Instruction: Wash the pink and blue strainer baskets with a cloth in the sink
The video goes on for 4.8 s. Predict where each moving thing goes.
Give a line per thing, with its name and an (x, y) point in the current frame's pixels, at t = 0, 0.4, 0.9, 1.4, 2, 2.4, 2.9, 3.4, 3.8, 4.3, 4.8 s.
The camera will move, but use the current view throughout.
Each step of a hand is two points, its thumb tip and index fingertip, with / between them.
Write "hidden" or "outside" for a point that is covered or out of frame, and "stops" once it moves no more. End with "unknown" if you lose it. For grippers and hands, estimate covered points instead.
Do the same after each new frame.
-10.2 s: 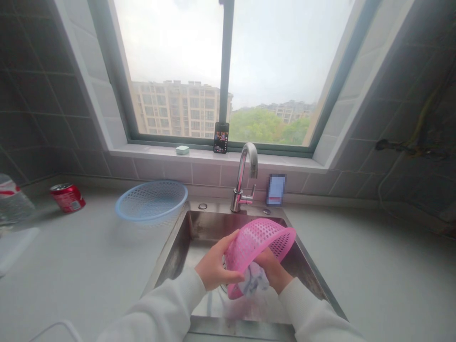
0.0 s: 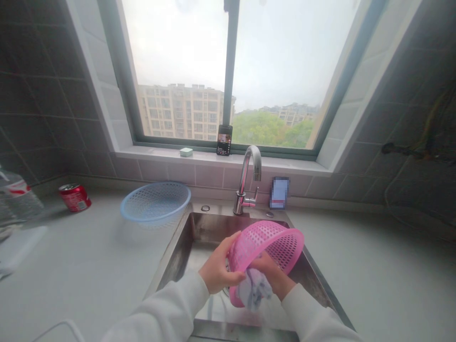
pink strainer basket: (262, 256) (262, 255) (260, 250) (263, 253) (260, 254) (260, 254) (262, 256) (260, 254) (261, 256) (261, 254) (254, 260)
white-gray cloth: (254, 288) (257, 285) (256, 283) (256, 278) (250, 285) (250, 292) (250, 286) (250, 291) (249, 295) (249, 294) (259, 265)
right hand: (242, 262)/(237, 251) (245, 267)/(241, 256) (243, 272)/(242, 261) (241, 258)/(239, 251) (239, 256)/(237, 247) (234, 265)/(231, 251) (239, 258)/(234, 253) unknown

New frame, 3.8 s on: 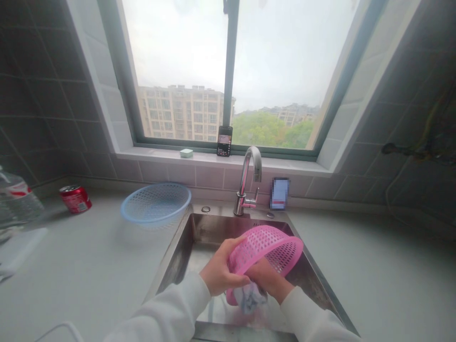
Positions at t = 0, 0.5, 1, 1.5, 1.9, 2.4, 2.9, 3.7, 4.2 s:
pink strainer basket: (261, 257) (261, 256) (254, 262) (256, 255) (256, 253) (262, 271) (255, 259) (258, 261) (259, 272)
white-gray cloth: (250, 297) (250, 296) (259, 266) (244, 291) (243, 285) (247, 255) (259, 250) (240, 260) (246, 263)
left hand: (250, 283)/(245, 237) (249, 272)/(242, 234) (245, 278)/(234, 229) (241, 256)/(234, 228) (234, 248)/(230, 225) (244, 259)/(240, 232) (238, 253)/(234, 226) (234, 250)/(233, 226) (242, 261)/(240, 232)
right hand: (236, 264)/(234, 256) (235, 276)/(227, 260) (254, 245)/(250, 247) (238, 280)/(230, 271) (236, 274)/(229, 266) (246, 249)/(243, 241) (263, 248)/(260, 240) (243, 263)/(239, 257) (245, 256)/(242, 251)

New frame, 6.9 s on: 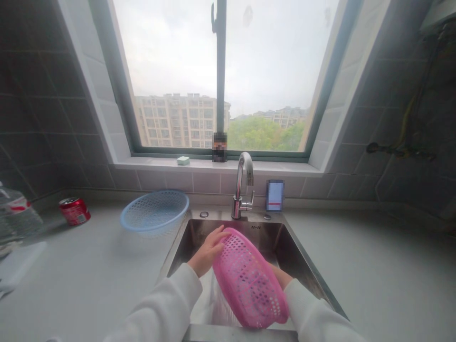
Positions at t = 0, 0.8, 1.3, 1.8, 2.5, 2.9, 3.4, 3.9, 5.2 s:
pink strainer basket: (248, 278) (233, 255) (229, 262) (228, 274) (234, 266) (228, 270) (229, 265) stops
white-gray cloth: hidden (288, 229) (244, 254) (237, 262) (262, 241) (248, 251) (248, 250) (252, 246) (254, 247)
left hand: (227, 243)/(229, 233) (219, 237)/(212, 246) (228, 251)/(233, 248) (228, 260)/(238, 256) (230, 247)/(236, 255) (231, 247)/(234, 256) (229, 249)/(229, 253) (225, 241)/(222, 257) (224, 241)/(218, 256)

